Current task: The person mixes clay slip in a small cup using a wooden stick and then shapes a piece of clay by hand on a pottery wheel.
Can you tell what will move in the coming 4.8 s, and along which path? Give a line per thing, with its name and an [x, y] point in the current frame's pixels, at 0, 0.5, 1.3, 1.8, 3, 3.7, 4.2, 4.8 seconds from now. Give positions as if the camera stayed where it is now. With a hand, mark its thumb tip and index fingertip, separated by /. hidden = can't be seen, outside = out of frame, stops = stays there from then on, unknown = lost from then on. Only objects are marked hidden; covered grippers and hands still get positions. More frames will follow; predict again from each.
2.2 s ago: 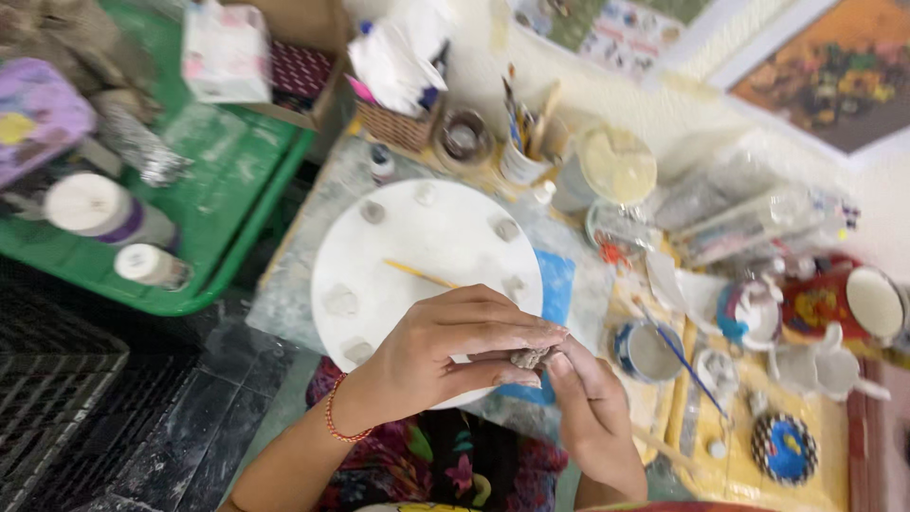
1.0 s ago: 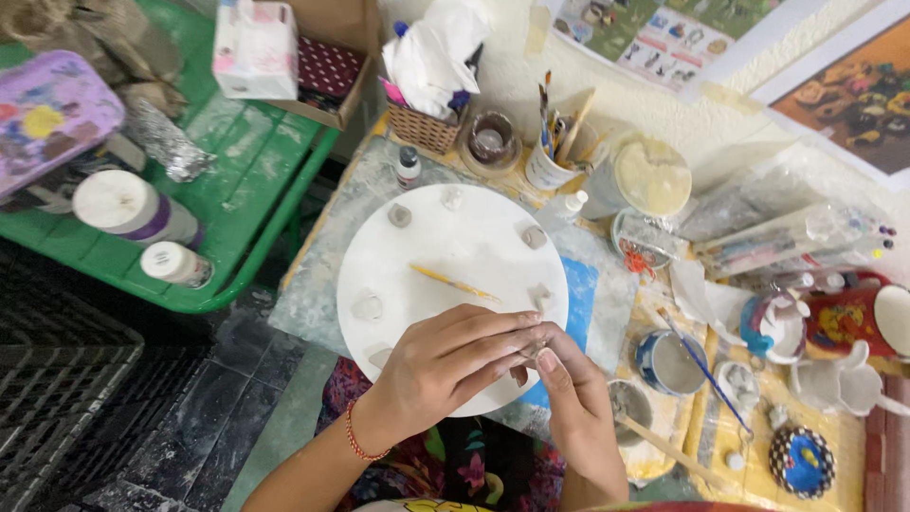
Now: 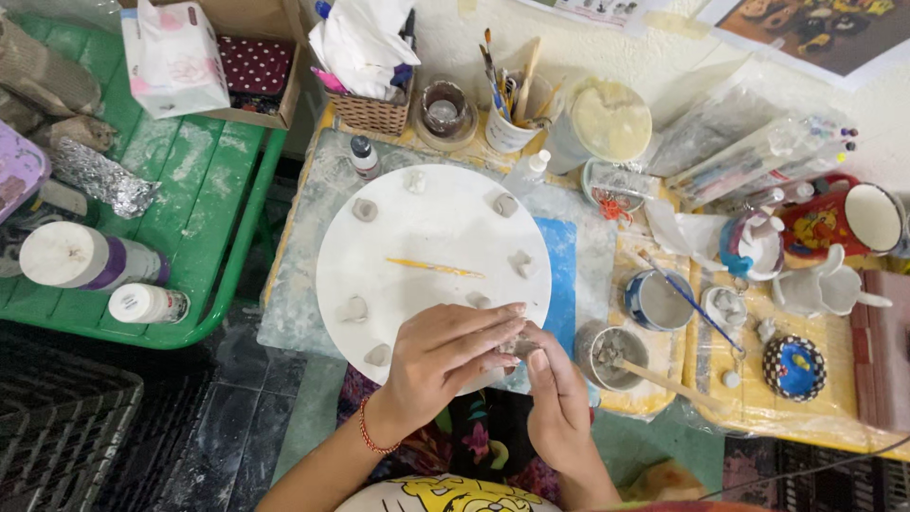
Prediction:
small grey clay piece: [515, 346] [529, 347] [526, 320] [518, 321] [522, 336] [518, 330] [514, 321] [511, 320]
left hand: [505, 359]/[516, 320] [510, 343]/[514, 332] [512, 332]/[517, 294] [513, 328]/[515, 294] [510, 329]/[515, 314] [518, 332]/[525, 309] [503, 317]/[507, 304] [497, 306]/[504, 301]
right hand: [537, 358]/[517, 332] [535, 353]/[510, 336] [536, 332]/[528, 305] [532, 335]/[534, 321] [539, 343]/[520, 323] [528, 338]/[537, 327] [522, 335]/[515, 310] [519, 332]/[523, 314]

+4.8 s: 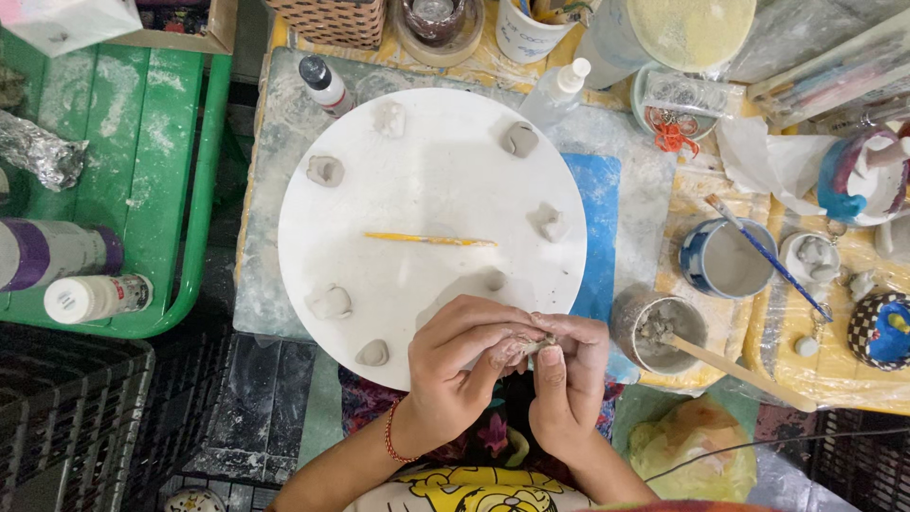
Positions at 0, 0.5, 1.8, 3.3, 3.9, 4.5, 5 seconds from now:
small grey clay piece: [537, 344] [548, 327] [517, 340] [530, 331] stops
left hand: [517, 338]/[527, 329] [528, 348]/[521, 287] [510, 342]/[522, 333] [513, 330]/[519, 319] [540, 352]/[549, 293] [525, 333]/[540, 316] [531, 330]/[539, 312]
right hand: [548, 349]/[553, 324] [561, 342]/[585, 326] [534, 352]/[551, 319] [541, 341]/[556, 322] [539, 345]/[551, 320] [538, 332]/[545, 322] [542, 338]/[552, 322]

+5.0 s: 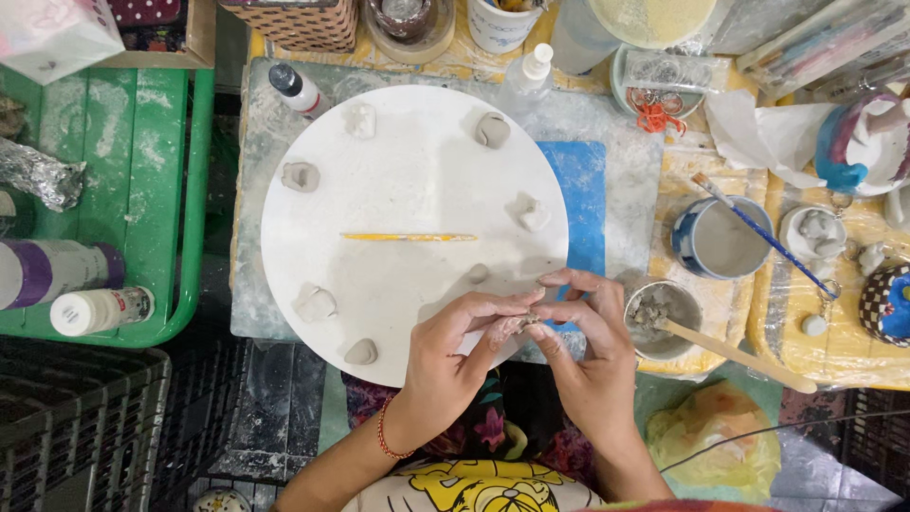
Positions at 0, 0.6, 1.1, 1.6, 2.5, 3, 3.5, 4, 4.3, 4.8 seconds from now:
small grey clay piece: [519, 323] [517, 322] [516, 322] [519, 322] [520, 325] [518, 324] [520, 318] [523, 330] [535, 337] [542, 339]
left hand: [511, 321]/[520, 302] [501, 316]/[516, 305] [507, 319]/[519, 306] [510, 323]/[522, 303] [509, 325]/[519, 305] [505, 324]/[514, 310] [513, 332]/[521, 293] [511, 330]/[518, 314] [513, 338]/[522, 323] [541, 372]/[538, 295]
right hand: [529, 328]/[537, 311] [522, 330]/[533, 319] [524, 328]/[531, 319] [525, 327]/[531, 316] [524, 329]/[531, 319] [522, 331]/[529, 322] [527, 329]/[530, 319] [535, 335]/[535, 323] [545, 338]/[538, 324] [553, 341]/[553, 325]

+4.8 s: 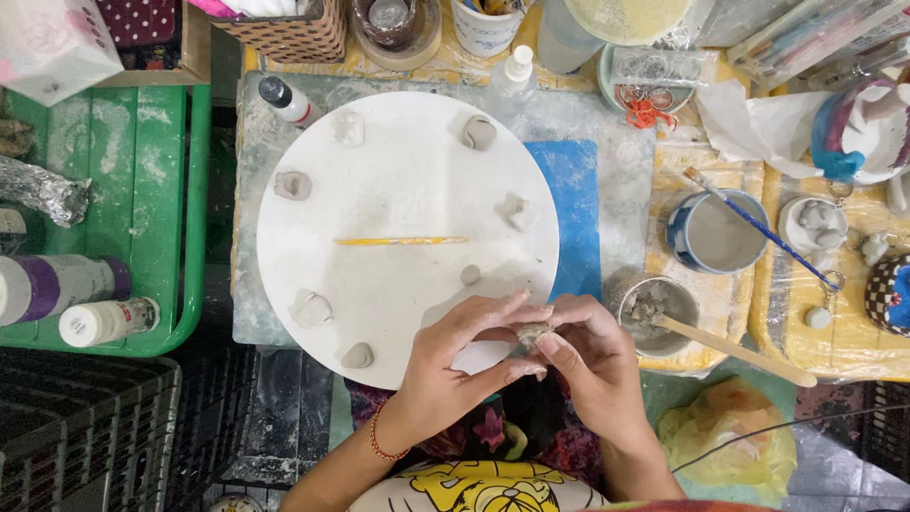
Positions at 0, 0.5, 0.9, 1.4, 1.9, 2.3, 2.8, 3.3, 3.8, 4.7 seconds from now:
small grey clay piece: [533, 336] [530, 356] [512, 343] [520, 338] [528, 333] [545, 343] hidden hidden hidden [540, 348]
left hand: [531, 369]/[525, 291] [535, 377]/[547, 337] [522, 361]/[520, 323] [523, 365]/[530, 349] [523, 362]/[533, 309] [531, 365]/[548, 332] [554, 367]/[549, 291] [550, 361]/[546, 292] [548, 363]/[551, 316] [537, 349]/[548, 327]
right hand: [546, 337]/[545, 322] [547, 347]/[543, 339] [538, 364]/[522, 334] [532, 359]/[539, 354] [551, 331]/[540, 325] [547, 348]/[539, 327] [741, 288]/[743, 276] [738, 246]/[755, 238] [675, 295]/[659, 289] [533, 374]/[541, 331]

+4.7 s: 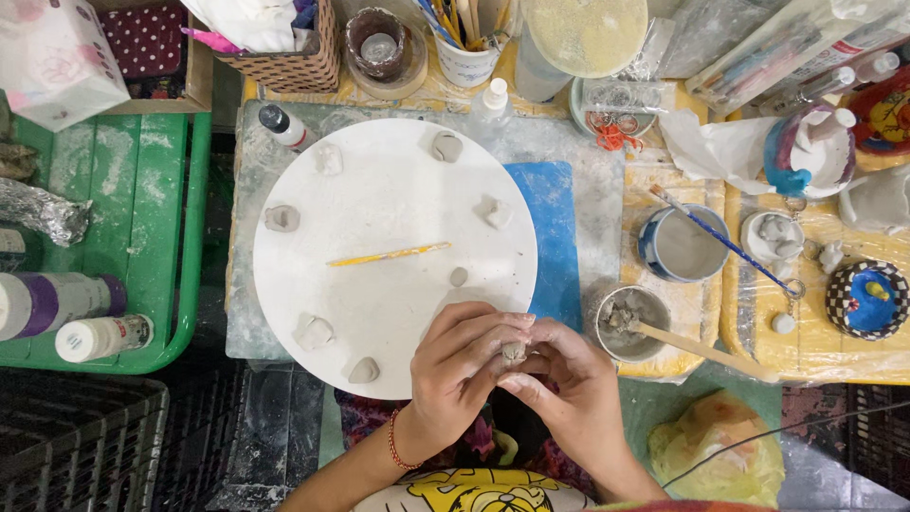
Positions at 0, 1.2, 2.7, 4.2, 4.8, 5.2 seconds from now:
small grey clay piece: [513, 351] [540, 357] [530, 356] [531, 360] [514, 377] [518, 383]
left hand: [510, 351]/[517, 329] [530, 393]/[532, 346] [533, 385]/[537, 335] [524, 386]/[534, 333] [514, 377]/[525, 358] [526, 388]/[539, 358]
right hand: [510, 378]/[517, 338] [534, 374]/[533, 373] [528, 371]/[538, 351] [544, 355]/[528, 357] [519, 408]/[510, 367] [525, 404]/[515, 360]

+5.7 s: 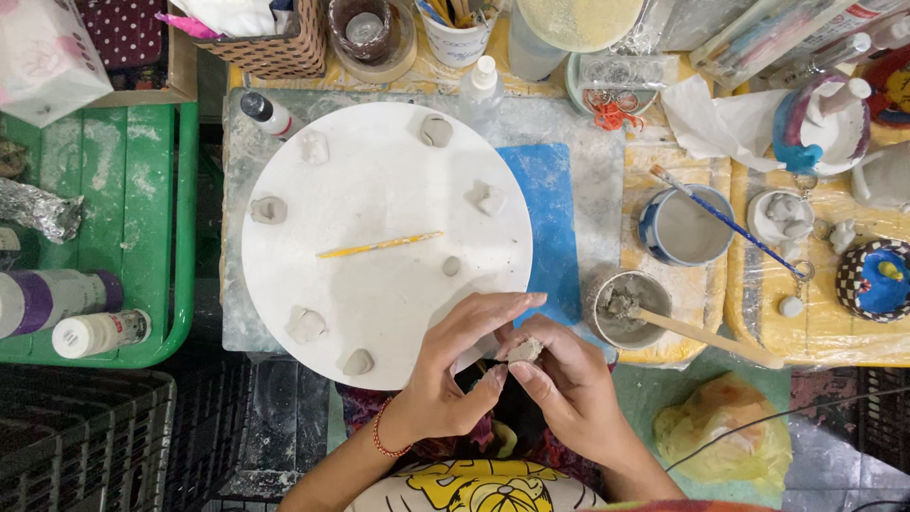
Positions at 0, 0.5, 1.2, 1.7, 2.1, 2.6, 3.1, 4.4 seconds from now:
small grey clay piece: [523, 351] [525, 353] [517, 352] [525, 350] [536, 358] [531, 372] [528, 366] [534, 361]
left hand: [504, 367]/[523, 301] [502, 372]/[514, 310] [507, 355]/[515, 330] [498, 353]/[525, 333] [498, 370]/[527, 343] [519, 387]/[536, 348] [512, 366]/[515, 348] [516, 372]/[526, 354]
right hand: [518, 365]/[509, 348] [529, 350]/[510, 348] [516, 376]/[525, 352] [521, 363]/[520, 332] [539, 354]/[523, 344] [548, 369]/[523, 356] [539, 384]/[505, 351] [554, 393]/[513, 326]

